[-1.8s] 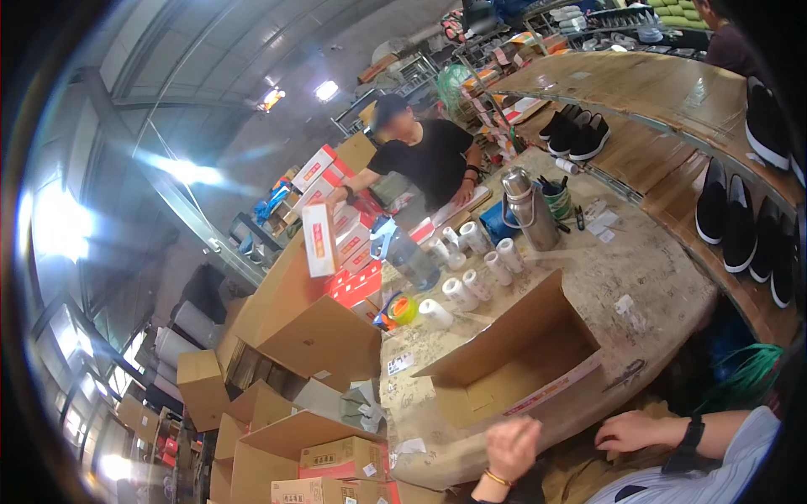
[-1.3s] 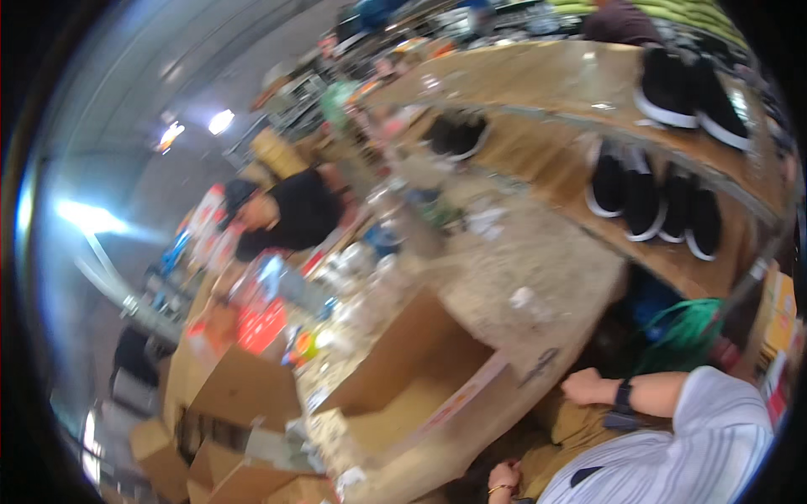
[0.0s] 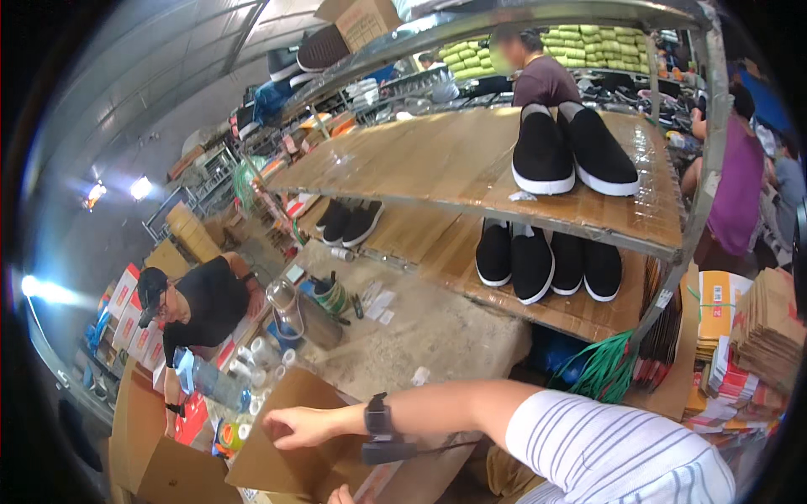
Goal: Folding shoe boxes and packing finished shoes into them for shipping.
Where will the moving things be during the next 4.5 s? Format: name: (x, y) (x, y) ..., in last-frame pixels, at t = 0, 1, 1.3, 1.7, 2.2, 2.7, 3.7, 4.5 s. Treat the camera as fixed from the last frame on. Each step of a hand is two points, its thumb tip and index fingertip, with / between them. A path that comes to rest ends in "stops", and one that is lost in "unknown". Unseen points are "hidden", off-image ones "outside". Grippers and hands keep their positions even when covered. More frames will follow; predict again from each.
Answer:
orange and white shoe box: (315, 454) (314, 443) (297, 456) (314, 444) (338, 460) (360, 460) (344, 474) hidden
black slip-on shoe: (542, 151) (414, 310) (319, 411) (330, 432) (341, 453) hidden hidden hidden
black slip-on shoe: (599, 151) (411, 228) (409, 385) (406, 404) (373, 467) hidden hidden hidden
left hand: (365, 492)/(347, 486) (382, 459)/(361, 444) (329, 466)/(302, 455) (374, 483)/(364, 465) (320, 501)/(302, 492) outside/(311, 499) outside/(334, 483) unknown
right hand: (283, 447)/(269, 427) (430, 265)/(443, 261) (405, 395)/(386, 397) (394, 417)/(378, 415) (357, 381)/(357, 373) (368, 381)/(358, 362) (397, 416)/(376, 383) outside

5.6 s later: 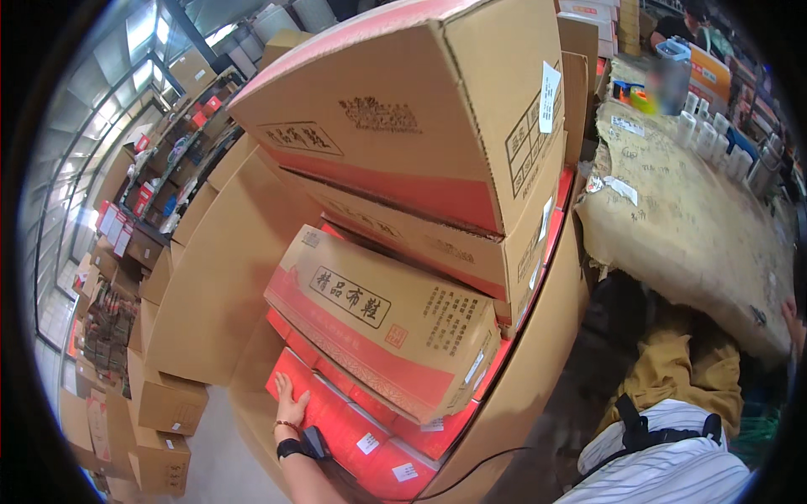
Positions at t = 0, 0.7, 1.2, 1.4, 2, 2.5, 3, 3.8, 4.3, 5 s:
white label roll: (685, 129) (685, 129) (685, 129) (685, 129) (699, 242) (693, 298) (684, 301) (669, 316) (630, 342) (418, 356)
small white label sticker: hidden hidden hidden hidden hidden hidden (734, 236) (698, 261) (641, 319) (279, 414)
left hand: (308, 394)/(283, 371) (353, 404)/(336, 400) (613, 388)/(620, 376) (631, 340)/(639, 328) (687, 238)/(679, 221) (682, 295)/(677, 281) (658, 310)/(609, 296) (650, 339)/(601, 304) (592, 371)/(567, 345) (308, 404)/(269, 406)
right hand: (790, 304)/(791, 307) (728, 260)/(729, 262) (703, 196)/(701, 190) (699, 139)/(694, 124) (699, 256)/(696, 246) (692, 319)/(691, 298) (687, 306)/(682, 289) (675, 332)/(665, 322) (636, 352)/(633, 344) (416, 344)/(417, 322)

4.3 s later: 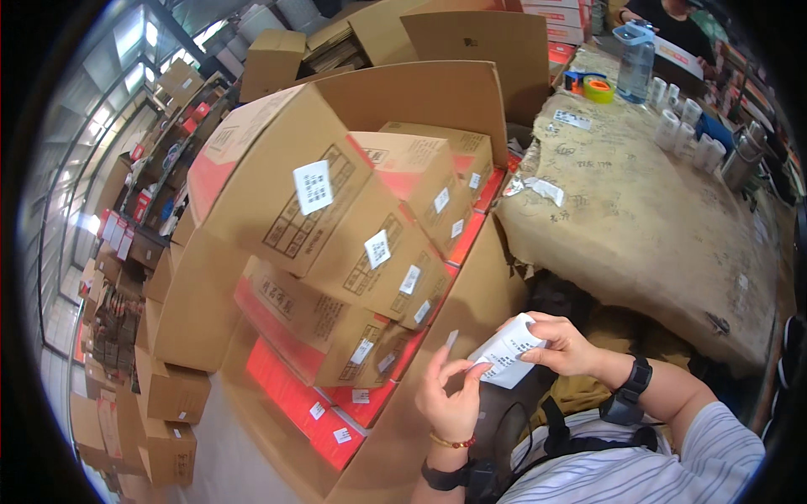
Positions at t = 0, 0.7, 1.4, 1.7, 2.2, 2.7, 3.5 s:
white label roll: (508, 350) (307, 346) (307, 344) (304, 349) (482, 334) (655, 200) (652, 118)
small white label sticker: (451, 340) (245, 386) (263, 361) (268, 364) (268, 364) hidden hidden
left hand: (482, 370)/(439, 346) (282, 384)/(253, 387) (277, 361)/(269, 365) (257, 387)/(240, 388) (384, 451)/(354, 446) (593, 228)/(595, 199) (593, 199)/(580, 172)
right hand: (522, 359)/(522, 350) (301, 339)/(310, 324) (307, 341)/(316, 318) (300, 343)/(312, 322) (489, 337)/(479, 313) (662, 214)/(657, 198) (654, 130)/(655, 109)

